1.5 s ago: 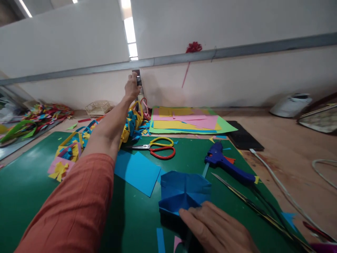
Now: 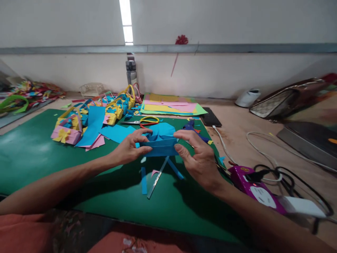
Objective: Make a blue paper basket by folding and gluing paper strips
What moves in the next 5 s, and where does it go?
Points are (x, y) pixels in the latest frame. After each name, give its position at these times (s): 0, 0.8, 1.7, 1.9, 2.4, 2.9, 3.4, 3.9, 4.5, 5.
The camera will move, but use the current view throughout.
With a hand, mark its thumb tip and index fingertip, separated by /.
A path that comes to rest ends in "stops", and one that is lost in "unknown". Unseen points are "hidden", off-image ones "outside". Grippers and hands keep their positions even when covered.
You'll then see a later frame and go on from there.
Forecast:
folded blue paper basket: (161, 140) (159, 137) (156, 137) (153, 140) (153, 143) (155, 148) (154, 148) (160, 144) (170, 131) (167, 133)
long clear glue stick: (159, 174) (159, 174) (159, 174) (159, 174) (159, 174) (159, 174) (159, 174) (159, 174) (159, 174) (163, 156)
left hand: (153, 148)/(150, 150) (134, 128)/(129, 139) (141, 137)/(134, 148) (142, 138)/(142, 145) (143, 138)/(146, 138) (142, 147)/(148, 145) (140, 141)/(140, 143) (135, 131)/(123, 139) (150, 156)/(150, 155) (158, 168)/(165, 163)
right hand: (175, 143)/(172, 136) (173, 147)/(172, 151) (172, 150)/(169, 153) (171, 148)/(168, 150) (170, 143)/(171, 139) (173, 150)/(168, 153) (173, 151)/(171, 156) (172, 142)/(178, 142) (182, 133)/(189, 131) (180, 133)/(186, 131)

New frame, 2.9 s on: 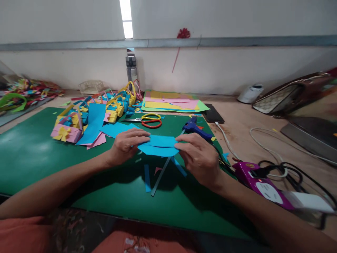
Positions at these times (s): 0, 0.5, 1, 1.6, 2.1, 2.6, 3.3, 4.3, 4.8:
folded blue paper basket: (159, 145) (158, 145) (163, 141) (174, 128) (171, 129) (172, 131) (161, 145) (147, 132) (153, 162)
narrow blue paper strip: (147, 179) (147, 179) (147, 179) (147, 179) (145, 176) (143, 172) (138, 177) stops
long clear glue stick: (162, 173) (162, 173) (162, 173) (162, 173) (166, 154) (159, 194) stops
left hand: (145, 145)/(151, 143) (143, 139)/(144, 140) (138, 129)/(126, 137) (154, 153)/(154, 153) (161, 166)/(168, 161) (162, 152)/(165, 155) (149, 136)/(147, 137) (138, 120)/(135, 124) (151, 142)/(148, 147)
right hand: (178, 147)/(173, 150) (177, 148)/(175, 153) (177, 138)/(183, 139) (187, 129)/(194, 127) (185, 130)/(191, 128) (186, 131)/(191, 128) (174, 142)/(180, 140) (156, 162)/(156, 169) (157, 144)/(152, 140)

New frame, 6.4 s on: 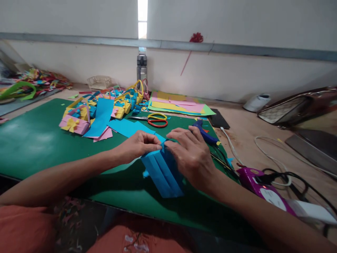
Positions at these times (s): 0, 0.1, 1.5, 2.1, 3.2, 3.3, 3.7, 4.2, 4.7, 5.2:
folded blue paper basket: (164, 171) (164, 172) (166, 162) (166, 162) (168, 165) (168, 166) (168, 164) (167, 164) (170, 169) (172, 172)
left hand: (164, 148)/(160, 151) (164, 149)/(160, 151) (160, 143)/(159, 143) (163, 142)/(159, 146) (161, 144)/(161, 152) (160, 143)/(161, 150) (167, 144)/(163, 148) (163, 146)/(162, 151) stops
right hand: (171, 144)/(165, 146) (171, 146)/(165, 147) (169, 146)/(176, 154) (169, 148)/(176, 158) (171, 148)/(178, 158) (171, 147)/(180, 157) (172, 146)/(181, 156) (170, 148)/(175, 157) (170, 148)/(186, 156) (172, 151)/(186, 157)

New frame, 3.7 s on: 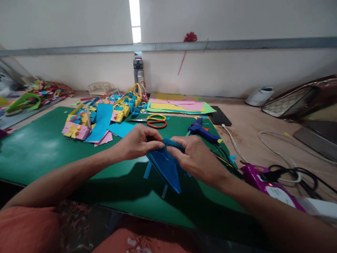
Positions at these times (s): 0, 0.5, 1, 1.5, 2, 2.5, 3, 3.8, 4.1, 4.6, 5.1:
folded blue paper basket: (165, 164) (165, 164) (166, 169) (169, 172) (164, 165) (169, 171) (171, 174) (168, 160) (166, 157) (167, 168) (163, 172)
left hand: (163, 144)/(160, 149) (159, 147)/(159, 152) (160, 147)/(158, 151) (159, 150)/(157, 150) (166, 145)/(159, 148) (161, 153)/(154, 152) (157, 156)/(151, 155) (160, 137)/(159, 138) (164, 142)/(163, 145) (165, 145)/(161, 153) (165, 152)/(159, 156)
right hand: (168, 146)/(177, 156) (167, 148)/(172, 157) (166, 148)/(182, 156) (168, 151)/(182, 156) (167, 147)/(178, 156) (169, 152)/(180, 160) (169, 155)/(182, 160) (170, 141)/(180, 150) (169, 138)/(172, 142) (172, 143)/(167, 137) (176, 143)/(171, 149)

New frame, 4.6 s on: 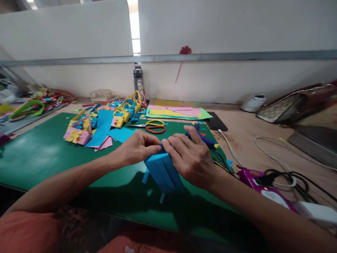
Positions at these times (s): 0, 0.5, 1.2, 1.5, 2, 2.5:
folded blue paper basket: (164, 171) (159, 175) (164, 177) (162, 181) (159, 184) (158, 175)
left hand: (162, 149)/(158, 157) (162, 155)/(156, 160) (163, 155)/(158, 162) (163, 156)/(155, 162) (161, 157)/(156, 159) (160, 159)/(155, 163)
right hand: (168, 147)/(163, 141) (172, 147)/(167, 153) (167, 146)/(166, 151) (169, 151)/(161, 150) (171, 149)/(164, 152) (168, 151)/(165, 155)

